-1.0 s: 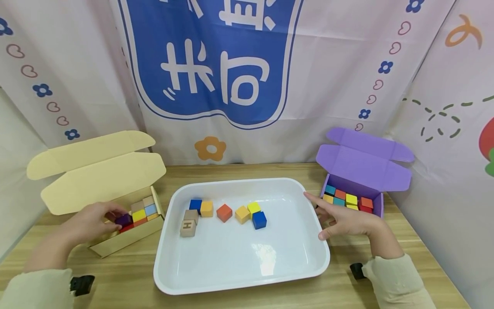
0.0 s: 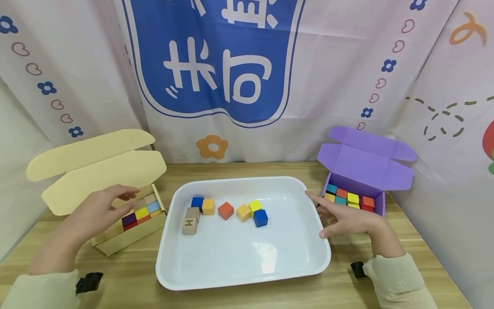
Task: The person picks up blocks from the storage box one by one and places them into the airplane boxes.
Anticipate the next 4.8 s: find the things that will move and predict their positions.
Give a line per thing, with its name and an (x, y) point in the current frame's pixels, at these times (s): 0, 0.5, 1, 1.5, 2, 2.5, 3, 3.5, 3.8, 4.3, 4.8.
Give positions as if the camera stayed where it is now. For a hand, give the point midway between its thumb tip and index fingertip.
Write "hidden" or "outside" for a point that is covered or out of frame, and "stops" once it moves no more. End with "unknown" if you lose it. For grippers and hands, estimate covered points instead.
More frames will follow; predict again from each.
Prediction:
wooden cube with letter H: (189, 226) (189, 226) (189, 222) (191, 223) (191, 229) (193, 232) (194, 233) (190, 222) (176, 212) (142, 201) (127, 202)
left hand: (134, 198) (184, 216) (196, 223) (195, 219) (192, 223) (192, 229) (193, 229) (185, 218) (172, 211) (138, 198) (121, 197)

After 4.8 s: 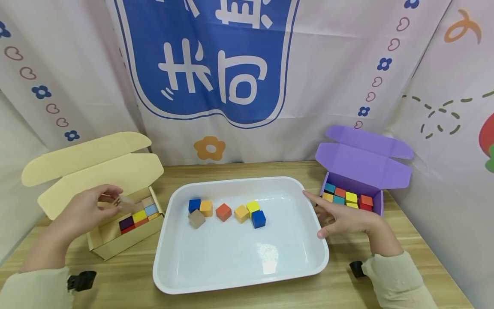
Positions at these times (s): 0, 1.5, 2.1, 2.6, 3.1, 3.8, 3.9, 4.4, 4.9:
left hand: (117, 200) (125, 215) (132, 203) (170, 199) (193, 210) (195, 217) (196, 218) (199, 222) (190, 213)

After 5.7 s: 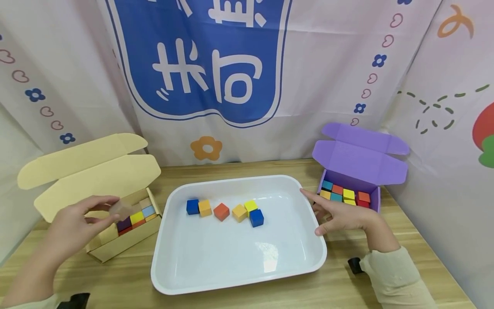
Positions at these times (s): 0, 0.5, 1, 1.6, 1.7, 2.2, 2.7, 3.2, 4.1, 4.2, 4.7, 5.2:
plain wooden cube: (119, 212) (107, 229) (109, 233) stops
blue cube: (192, 207) (192, 207) (192, 207) (192, 207) (192, 207) (192, 207) (192, 207) (194, 209) (188, 205) (184, 203) (137, 201) (102, 215)
left hand: (114, 207) (101, 225) (104, 233) (112, 228) (113, 225) (143, 198) (185, 200) (193, 207) (185, 203) (180, 201) (134, 198) (99, 211)

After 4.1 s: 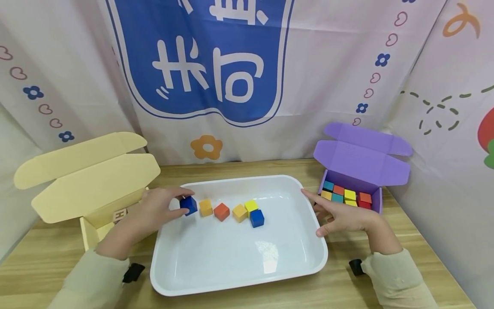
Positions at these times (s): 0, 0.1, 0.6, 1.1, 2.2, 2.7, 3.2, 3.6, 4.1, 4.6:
blue cube: (188, 205) (184, 203) (136, 201) (101, 215) (106, 226) stops
left hand: (185, 203) (180, 201) (134, 198) (98, 211) (104, 217) (134, 199) (187, 198) (201, 201) (201, 209) (200, 213)

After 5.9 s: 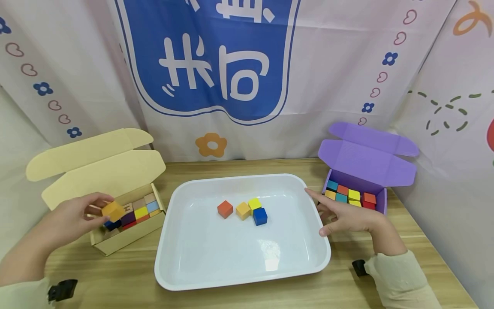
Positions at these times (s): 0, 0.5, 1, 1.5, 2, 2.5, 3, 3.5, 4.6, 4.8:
light orange cube: (113, 211) (111, 219) stops
blue cube: (260, 216) (260, 216) (260, 216) (260, 216) (260, 216) (260, 216) (260, 216) (260, 216) (265, 216) (277, 201)
left hand: (108, 209) (104, 216) (103, 218) (109, 221) (122, 210) (161, 210) (166, 216) (163, 217) (166, 215) (166, 215)
right hand: (304, 209) (305, 209) (305, 209) (305, 208) (305, 208) (305, 206) (270, 214) (253, 217) (256, 216) (269, 202)

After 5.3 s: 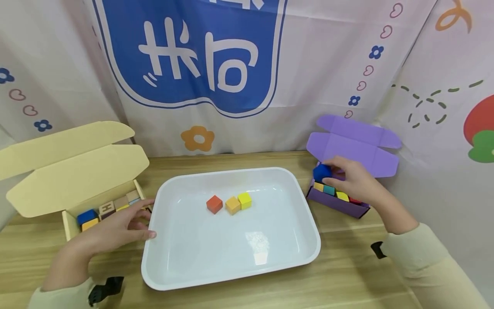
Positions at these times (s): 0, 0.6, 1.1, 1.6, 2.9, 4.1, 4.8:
blue cube: (322, 173) (335, 190) (334, 191) (330, 191) hidden (330, 193) (330, 193)
yellow cube: (245, 201) (245, 201) (245, 201) (245, 201) (245, 201) (243, 198) (302, 164)
right hand: (314, 174) (327, 189) (326, 190) (325, 192) (248, 182) (236, 199) (294, 165)

